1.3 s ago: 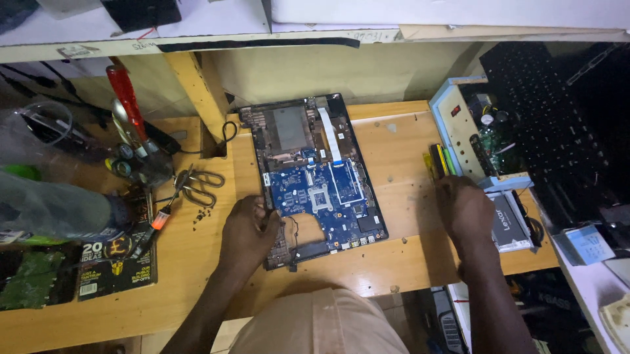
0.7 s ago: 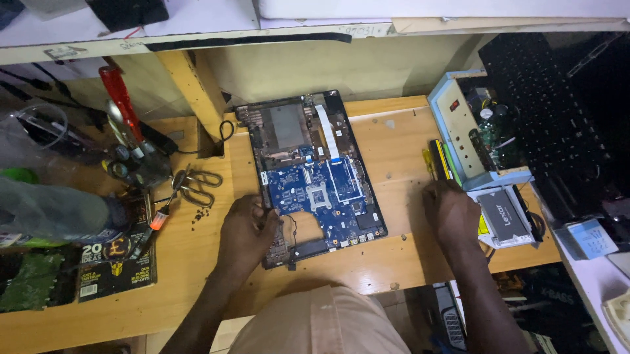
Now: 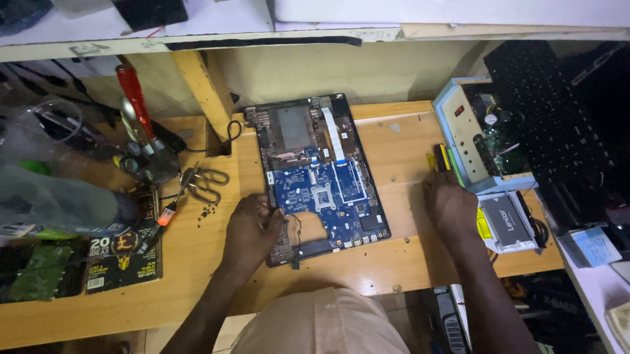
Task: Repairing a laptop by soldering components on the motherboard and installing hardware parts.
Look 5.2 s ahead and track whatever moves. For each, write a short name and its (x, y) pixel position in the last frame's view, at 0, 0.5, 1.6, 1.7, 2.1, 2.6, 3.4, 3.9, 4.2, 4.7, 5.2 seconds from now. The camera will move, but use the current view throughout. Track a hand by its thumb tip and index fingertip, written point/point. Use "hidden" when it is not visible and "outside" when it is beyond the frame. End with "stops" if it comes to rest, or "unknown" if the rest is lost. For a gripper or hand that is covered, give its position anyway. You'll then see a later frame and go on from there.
black laptop screen panel: (604, 110) (604, 110) (604, 110) (604, 110) (604, 110) (604, 110) (604, 110) (604, 110) outside outside outside
left hand: (277, 211)/(265, 198) (275, 212)/(263, 200) (154, 265)/(152, 257) (154, 262)/(154, 254) (141, 261)/(142, 255) (172, 247)/(176, 243) (606, 230)/(599, 204) outside/(623, 181) outside outside/(620, 194) outside
right hand: (427, 186)/(436, 186) (413, 193)/(430, 191) (183, 243)/(175, 229) (182, 244)/(173, 231) (176, 239)/(168, 230) (199, 228)/(211, 227) outside outside outside outside outside

